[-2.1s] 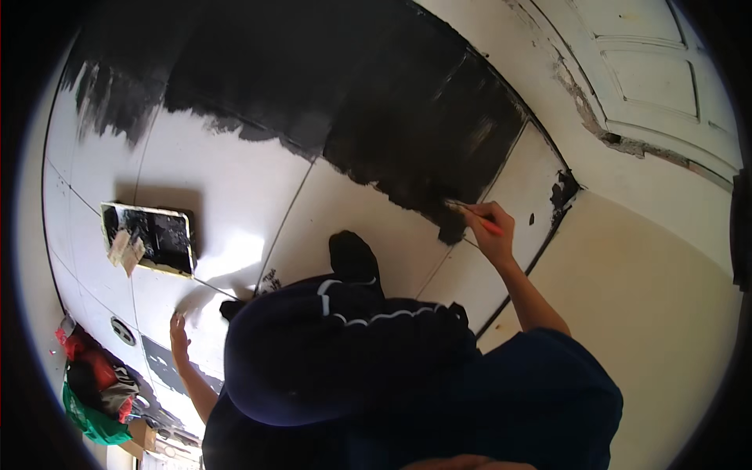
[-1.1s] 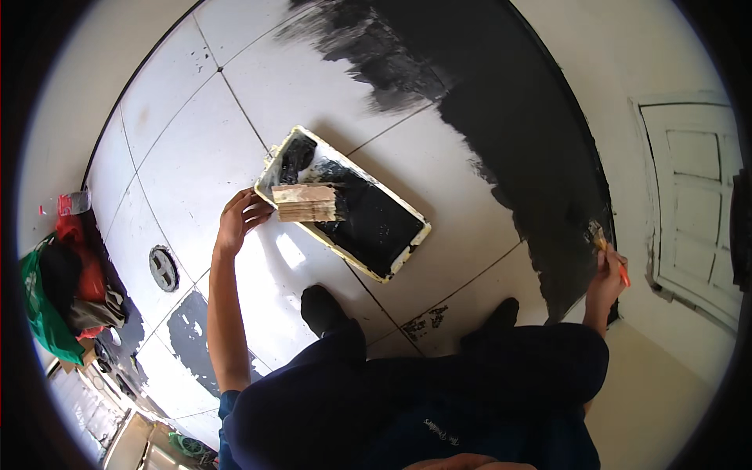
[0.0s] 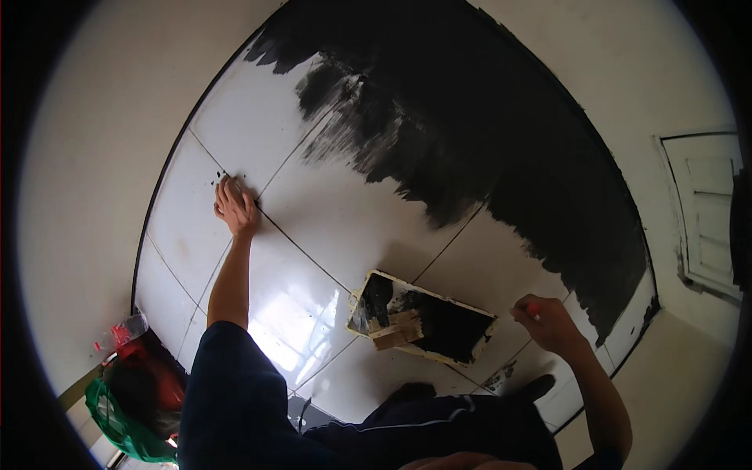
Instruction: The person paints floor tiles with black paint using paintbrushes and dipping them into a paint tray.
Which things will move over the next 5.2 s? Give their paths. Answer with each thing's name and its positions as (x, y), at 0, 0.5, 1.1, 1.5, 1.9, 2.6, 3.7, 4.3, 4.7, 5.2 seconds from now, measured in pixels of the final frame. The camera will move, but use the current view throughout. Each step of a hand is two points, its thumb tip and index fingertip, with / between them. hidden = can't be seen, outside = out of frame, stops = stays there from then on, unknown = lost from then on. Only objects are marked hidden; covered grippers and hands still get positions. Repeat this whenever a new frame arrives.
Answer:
paintbrush with orange-tipped handle: (531, 310) (549, 298) (519, 297) (483, 398) (386, 443) outside (466, 344) (473, 360) (474, 356) (494, 372)
rectangular paint tray: (423, 320) (423, 320) (423, 320) (423, 320) (423, 320) (413, 320) (400, 333) stops
right hand: (517, 315)/(520, 311) (536, 296)/(539, 291) (523, 292)/(524, 284) (508, 404)/(508, 400) outside/(401, 465) outside (488, 347)/(479, 353) (484, 380)/(478, 374) (469, 382)/(467, 371) (471, 386)/(476, 376)

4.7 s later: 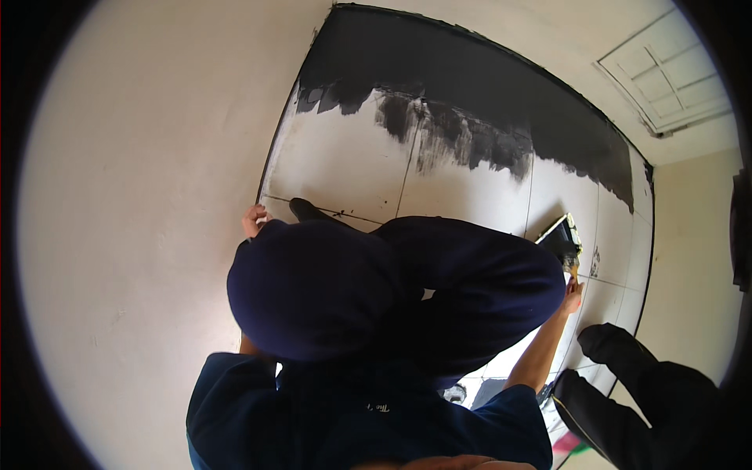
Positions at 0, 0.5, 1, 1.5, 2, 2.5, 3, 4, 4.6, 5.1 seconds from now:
paintbrush with orange-tipped handle: (572, 266) (587, 272) (571, 263) (572, 266) (595, 226) (438, 105) (353, 87) (317, 75) (307, 89) (304, 97)
left hand: (267, 212)/(261, 207) (258, 178)/(263, 169) (181, 205)/(204, 171) (224, 160)/(231, 140) (260, 35)/(276, 25) (376, 174)/(392, 186) (374, 173)/(389, 179) (352, 152)/(365, 154) stops
right hand: (582, 283)/(574, 280) (580, 292)/(578, 284) (573, 291)/(567, 279) (573, 294)/(566, 280) (600, 252)/(586, 237) (475, 105)/(458, 113) (364, 74)/(371, 85) (308, 73)/(323, 73) (307, 91)/(309, 83) (307, 101)/(302, 91)

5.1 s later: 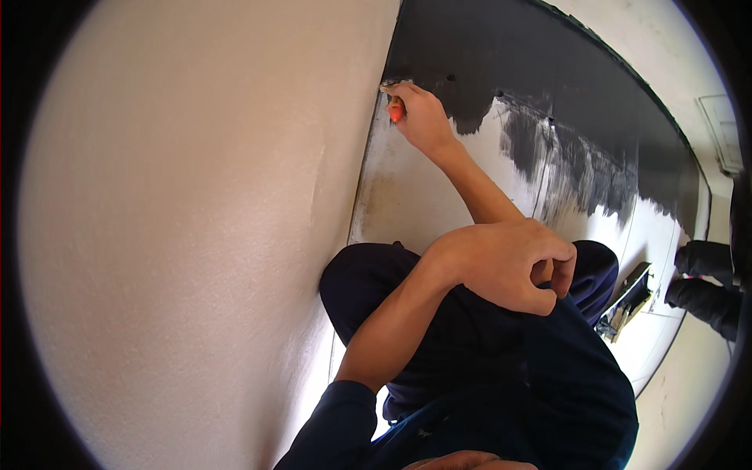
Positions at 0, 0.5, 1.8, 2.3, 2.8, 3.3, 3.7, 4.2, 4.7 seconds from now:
paintbrush with orange-tipped handle: (392, 101) (390, 132) (393, 84) (394, 134) (363, 210) (382, 142) (389, 128) (373, 208) (429, 100)
right hand: (398, 108)/(388, 92) (399, 140)/(390, 128) (398, 89)/(392, 76) (397, 143)/(394, 131) (372, 210)/(363, 198) (389, 149)/(378, 137) (385, 139)/(386, 132) (382, 208)/(370, 199) (433, 107)/(426, 97)

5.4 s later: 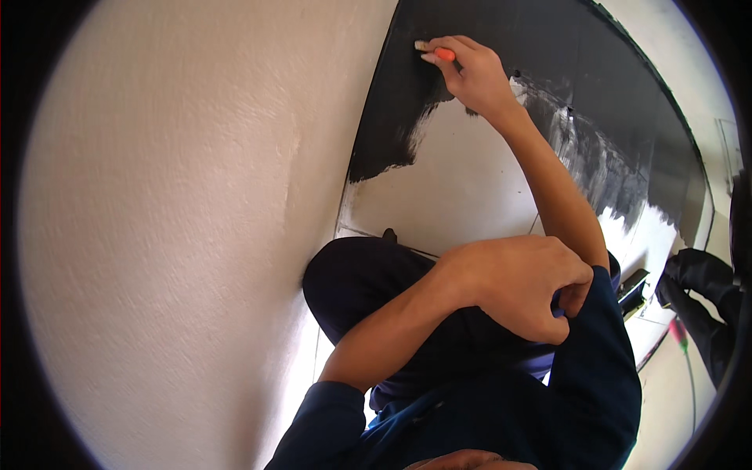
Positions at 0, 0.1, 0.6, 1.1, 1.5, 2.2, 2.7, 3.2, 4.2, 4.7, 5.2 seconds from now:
paintbrush with orange-tipped handle: (431, 51) (421, 85) (419, 70) (394, 200) (424, 64) (408, 50) (414, 102) (394, 211) (481, 86) (522, 149) (541, 138)
left hand: (556, 329)/(562, 307) (557, 330)/(564, 310) (555, 329)/(561, 309) (557, 331)/(563, 311) (556, 328)/(561, 307) (556, 326)/(563, 306) (553, 327)/(563, 305) (559, 330)/(568, 307) (552, 320)/(561, 299) (520, 300)/(525, 282) (319, 441)/(311, 426)
right hand: (431, 64)/(426, 50) (427, 93)/(420, 81) (420, 83)/(416, 71) (406, 201)/(396, 188) (428, 70)/(428, 59) (406, 60)/(404, 51) (408, 111)/(408, 103) (401, 208)/(393, 202) (481, 82)/(486, 84) (563, 145)/(549, 155) (580, 150)/(546, 146)

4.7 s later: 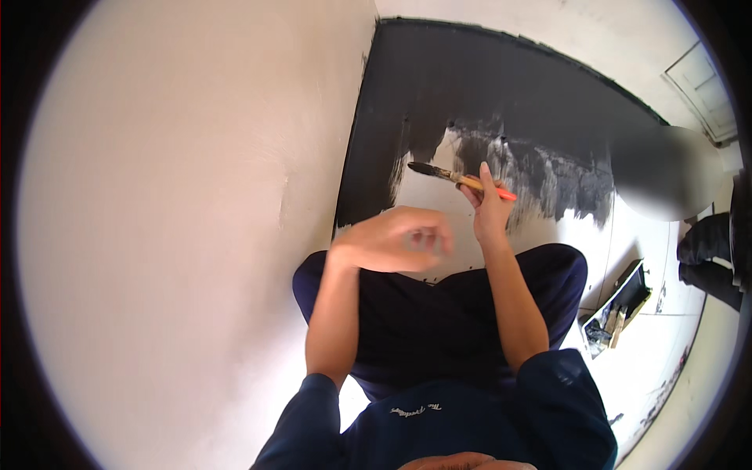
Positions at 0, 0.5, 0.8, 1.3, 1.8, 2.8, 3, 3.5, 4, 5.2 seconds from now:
paintbrush with orange-tipped handle: (456, 177) (473, 166) (487, 166) (477, 167) (419, 124) (402, 232) (407, 162) (401, 236) (403, 237) (360, 271)
left hand: (433, 262)/(439, 252) (295, 419)/(293, 406) (266, 469)/(262, 456) (412, 297)/(416, 289) (433, 295)/(429, 290) stops
right hand: (485, 164)/(481, 176) (512, 164)/(481, 171) (513, 159)/(487, 161) (483, 163)/(484, 159) (416, 132)/(416, 123) (405, 228)/(401, 222) (406, 169)/(403, 162) (405, 237)/(402, 228) (401, 236)/(398, 228) (368, 268)/(357, 262)

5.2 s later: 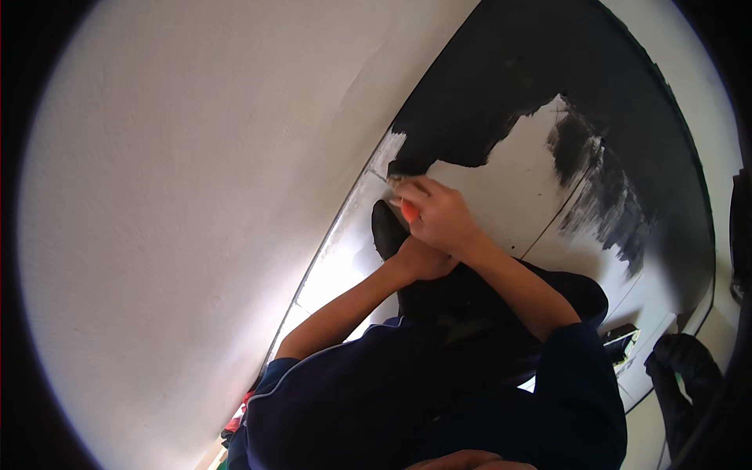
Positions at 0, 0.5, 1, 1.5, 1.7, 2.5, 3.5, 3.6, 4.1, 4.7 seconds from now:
paintbrush with orange-tipped handle: (401, 196) (423, 128) (387, 180) (436, 109) (443, 103) (465, 118) (403, 220) (413, 203) (474, 170) (547, 91)
left hand: (457, 252)/(460, 239) (455, 252)/(457, 245) (453, 255)/(455, 245) (451, 251)/(452, 244) (452, 252)/(454, 244) (451, 252)/(453, 243) (450, 256)/(454, 241) (451, 255)/(454, 240) (449, 254)/(450, 248) (447, 253)/(445, 249)
right hand: (412, 196)/(403, 184) (414, 123)/(422, 120) (393, 189)/(386, 181) (434, 113)/(428, 107) (447, 112)/(439, 99) (468, 128)/(461, 117) (412, 218)/(407, 213) (416, 205)/(415, 201) (480, 178)/(471, 168) (538, 92)/(538, 89)

